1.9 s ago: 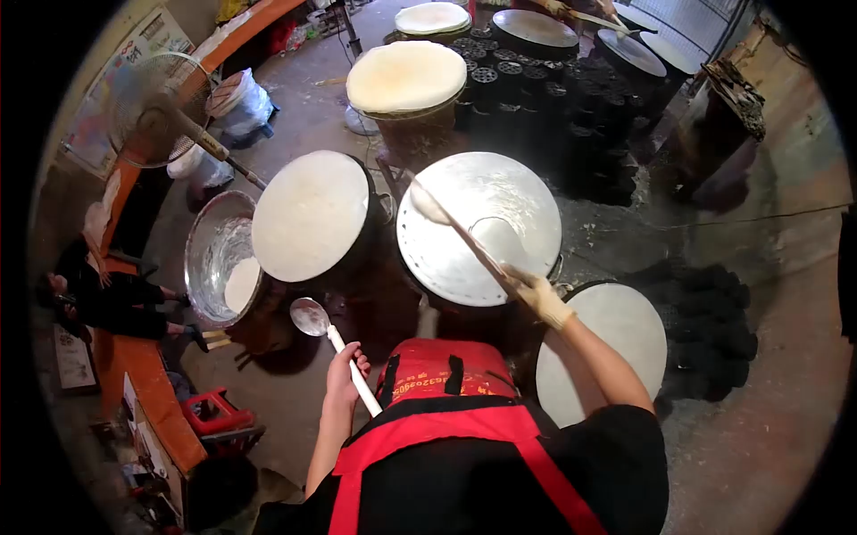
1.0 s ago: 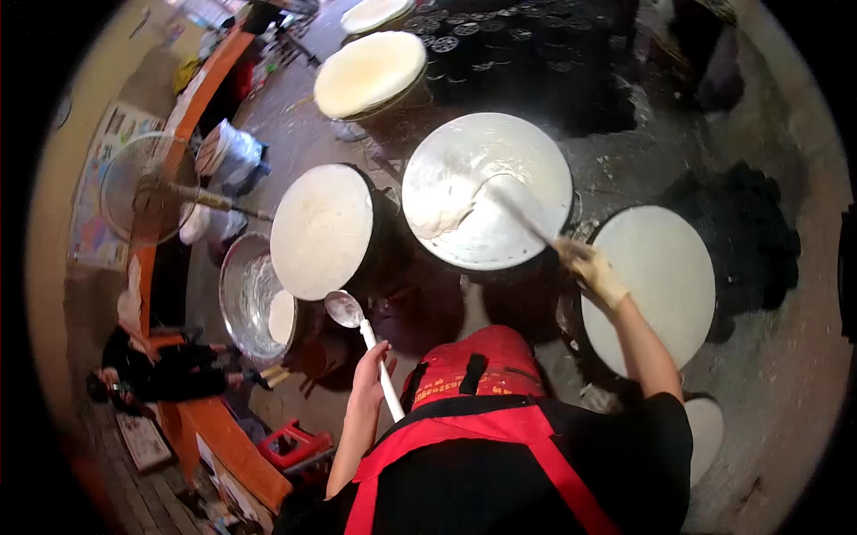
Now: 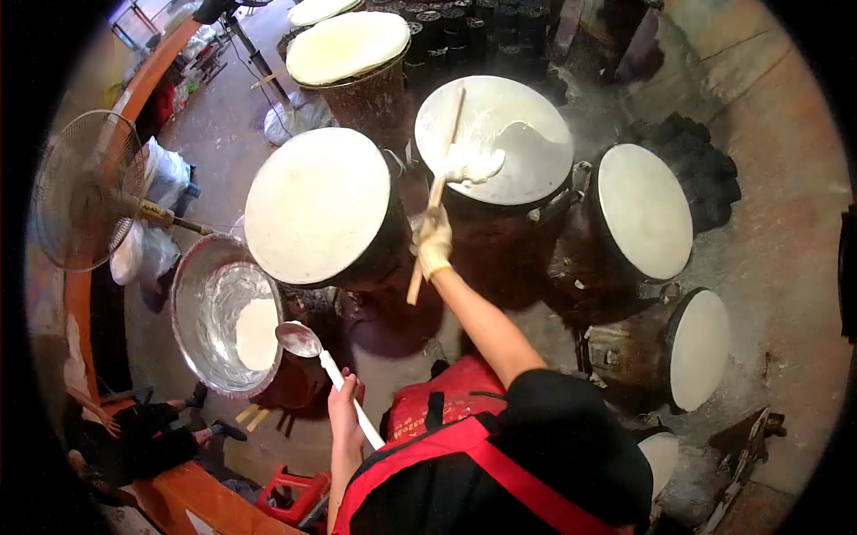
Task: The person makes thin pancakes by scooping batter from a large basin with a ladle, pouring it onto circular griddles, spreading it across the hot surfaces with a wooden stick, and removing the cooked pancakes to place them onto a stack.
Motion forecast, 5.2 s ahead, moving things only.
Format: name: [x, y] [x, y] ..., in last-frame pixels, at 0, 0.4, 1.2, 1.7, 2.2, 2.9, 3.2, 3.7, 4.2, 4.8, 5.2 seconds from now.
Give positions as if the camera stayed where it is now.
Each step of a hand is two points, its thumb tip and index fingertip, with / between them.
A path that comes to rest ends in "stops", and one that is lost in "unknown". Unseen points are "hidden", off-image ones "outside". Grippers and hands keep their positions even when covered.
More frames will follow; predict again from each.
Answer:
metal ladle with white handle: [329, 365] [359, 343] [463, 278] [467, 263] [467, 260] [470, 189] [478, 192] [420, 276] [398, 285] [360, 247] [334, 326]
long flat wooden spreading stick: [438, 191] [503, 210] [566, 209] [577, 199] [551, 192] [564, 208] [532, 199] [541, 186] [499, 233] [364, 270] [352, 340]
left hand: [352, 376]/[350, 369] [380, 353]/[380, 350] [487, 290]/[483, 291] [485, 276]/[486, 281] [484, 276]/[479, 282] [485, 202]/[479, 204] [490, 181]/[494, 185] [435, 287]/[432, 294] [407, 290]/[408, 297] [364, 255]/[374, 253] [341, 331]/[350, 323]
right hand: [433, 208]/[430, 204] [499, 217]/[487, 226] [588, 235]/[572, 237] [580, 191]/[573, 182] [555, 216]/[556, 198] [565, 249]/[566, 234] [554, 234]/[549, 225] [542, 223]/[544, 204] [520, 282]/[524, 261] [455, 108]/[444, 101] [464, 75]/[470, 80]

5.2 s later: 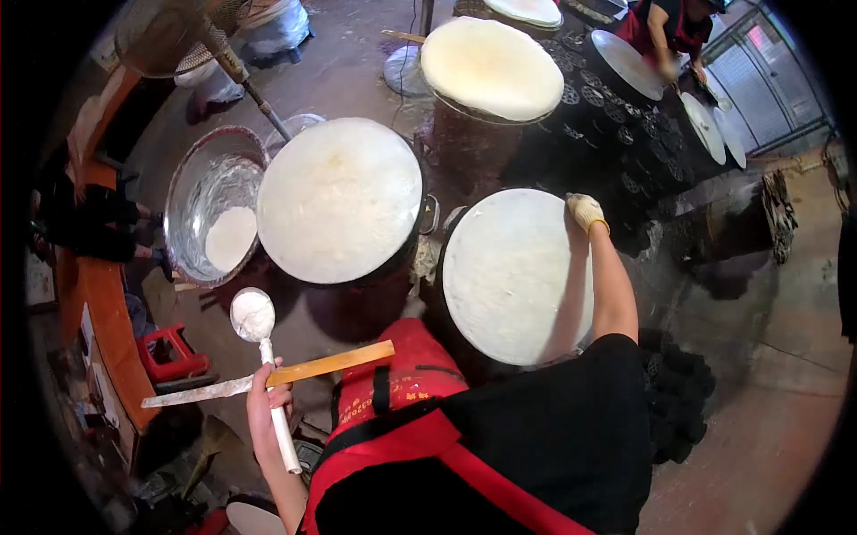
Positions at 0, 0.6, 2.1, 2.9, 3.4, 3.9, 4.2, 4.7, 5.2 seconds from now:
metal ladle with white handle: [266, 354] [267, 361] [191, 313] [215, 279] [219, 277] [213, 294] [192, 261] [196, 260] [201, 242]
long flat wooden spreading stick: [272, 377] [272, 381] [193, 329] [214, 299] [221, 295] [215, 309] [186, 254] [199, 196] [218, 230]
large thin pale pancake: [339, 201] [339, 201] [363, 202] [497, 51] [500, 65] stops
left hand: [269, 365]/[280, 361] [268, 369]/[279, 366] [189, 318]/[199, 316] [215, 285]/[226, 288] [212, 285]/[226, 283] [209, 297]/[221, 296] [189, 254]/[195, 264] [198, 258]/[196, 257] [200, 249]/[200, 251]
right hand: [568, 194]/[571, 200] [574, 200]/[576, 202] [375, 119]/[381, 101] outside [492, 88]/[494, 81] [342, 125]/[352, 102] [201, 252]/[192, 234] [205, 190]/[208, 190] [223, 255]/[231, 244]

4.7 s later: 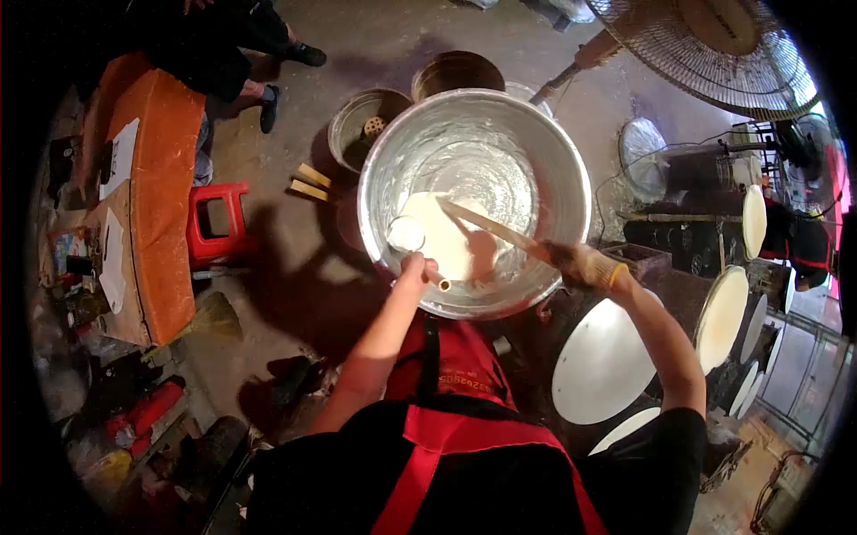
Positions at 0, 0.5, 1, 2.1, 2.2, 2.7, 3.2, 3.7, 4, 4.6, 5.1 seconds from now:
metal ladle with white handle: [419, 257] [460, 265] [452, 239] [494, 314] [452, 256] [582, 356] [634, 446] [655, 416] [689, 414] [532, 347] [485, 333]
long flat wooden spreading stick: [522, 241] [528, 319] [502, 308] [528, 289] [498, 306] [589, 421] [629, 468] [590, 440] [597, 432] [618, 404] [613, 398]
left hand: [424, 256]/[423, 255] [460, 279]/[450, 272] [443, 243]/[444, 235] [506, 318]/[495, 323] [472, 255]/[464, 263] [584, 358]/[580, 365] [622, 447]/[631, 441] [643, 413]/[650, 413] [670, 414]/[680, 410] [530, 355]/[521, 360] [496, 345]/[486, 349]
right hand: [552, 268]/[541, 249] [552, 395]/[550, 371] [515, 359]/[517, 342] [511, 373]/[525, 362] [495, 380]/[505, 365] [542, 454]/[557, 446] [593, 485]/[606, 476] [546, 453]/[567, 451] [573, 442]/[582, 437] [605, 413]/[614, 406] [598, 407]/[604, 400]

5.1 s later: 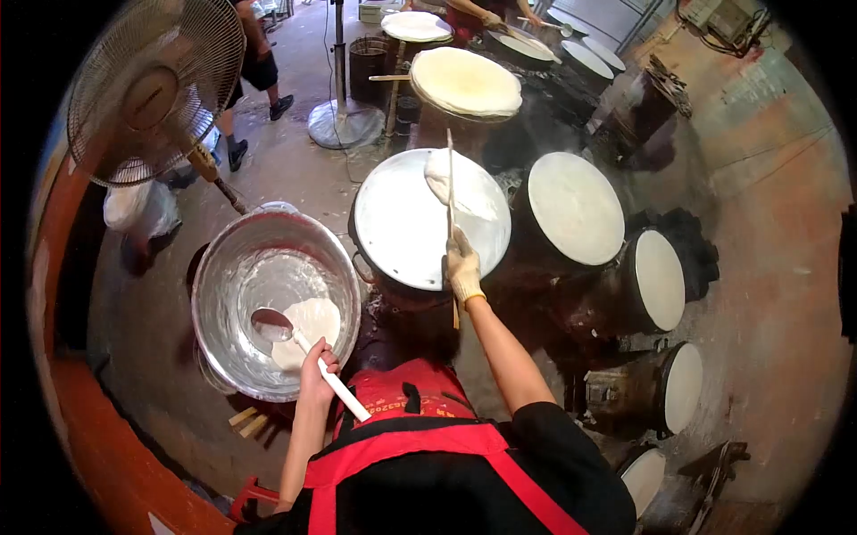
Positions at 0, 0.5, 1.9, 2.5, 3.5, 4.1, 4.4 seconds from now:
metal ladle with white handle: [304, 344] [325, 372] [372, 377] [285, 398] [303, 404] [377, 376] [405, 368]
long flat wooden spreading stick: [451, 227] [463, 219] [502, 244] [414, 279] [401, 291] [482, 281] [493, 265]
left hand: [322, 338]/[323, 348] [337, 359]/[340, 369] [385, 363]/[385, 360] [304, 396]/[304, 395] [320, 404]/[322, 400] [396, 377]/[400, 377] [422, 362]/[422, 364]
right hand: [452, 247]/[456, 237] [474, 242]/[476, 233] [532, 276]/[526, 267] [404, 329]/[413, 302] [410, 323]/[410, 307] [507, 308]/[491, 303] [490, 261]/[487, 249]

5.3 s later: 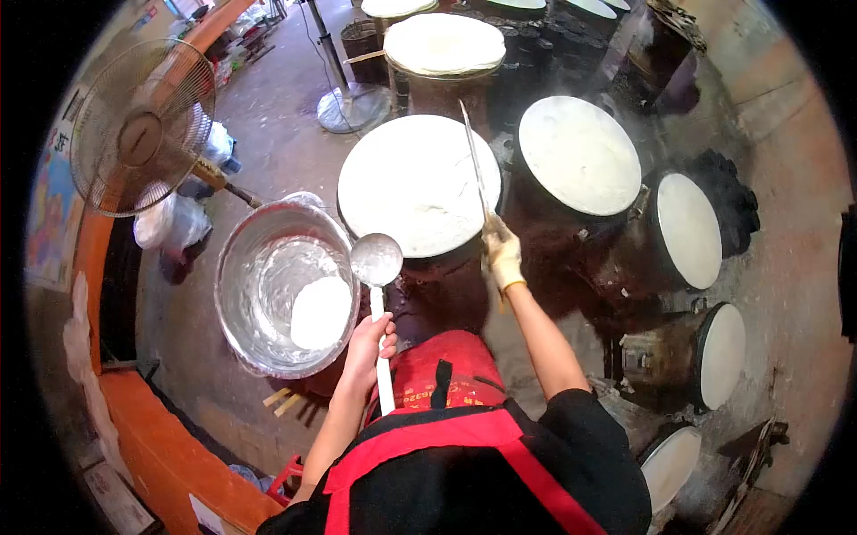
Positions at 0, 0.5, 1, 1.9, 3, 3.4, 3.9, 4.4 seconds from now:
metal ladle with white handle: [378, 304] [394, 249] [342, 296] [487, 394] [630, 511] [628, 530] outside [684, 529]
long flat wooden spreading stick: [483, 201] [463, 229] [443, 259] [560, 440] [582, 533] [586, 534] outside outside
left hand: [388, 315]/[386, 320] [406, 254]/[404, 255] [353, 288]/[358, 293] [481, 396]/[478, 403] [630, 511]/[622, 513] [628, 530]/[620, 531] outside [684, 529]/[678, 529]
right hand: [482, 234]/[484, 222] [480, 278]/[481, 265] [458, 292]/[459, 279] [514, 471]/[520, 469] outside outside outside outside

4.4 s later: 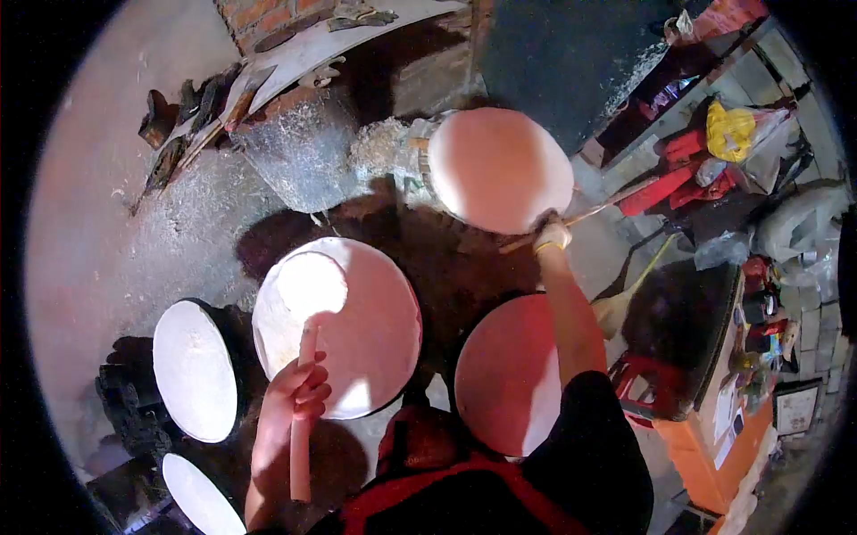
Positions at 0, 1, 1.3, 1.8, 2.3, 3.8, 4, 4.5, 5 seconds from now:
metal ladle with white handle: [308, 345] [618, 442] [593, 401] [602, 423] [467, 533] outside outside outside outside
long flat wooden spreading stick: [583, 217] [648, 407] [615, 408] [599, 407] [569, 405] [612, 379] [572, 402] [585, 432] [581, 459]
left hand: [308, 366]/[320, 358] [611, 455]/[612, 447] [598, 407]/[593, 402] [607, 430]/[597, 425] [477, 533]/[471, 519] outside/[521, 529] outside/[529, 534] outside outside
right hand: [553, 210]/[553, 211] [656, 436]/[659, 422] [613, 451]/[622, 432] [593, 437]/[599, 419] [560, 417]/[568, 404] [611, 398]/[606, 389] [596, 409]/[586, 402] [622, 429]/[611, 423] [611, 486]/[603, 477]

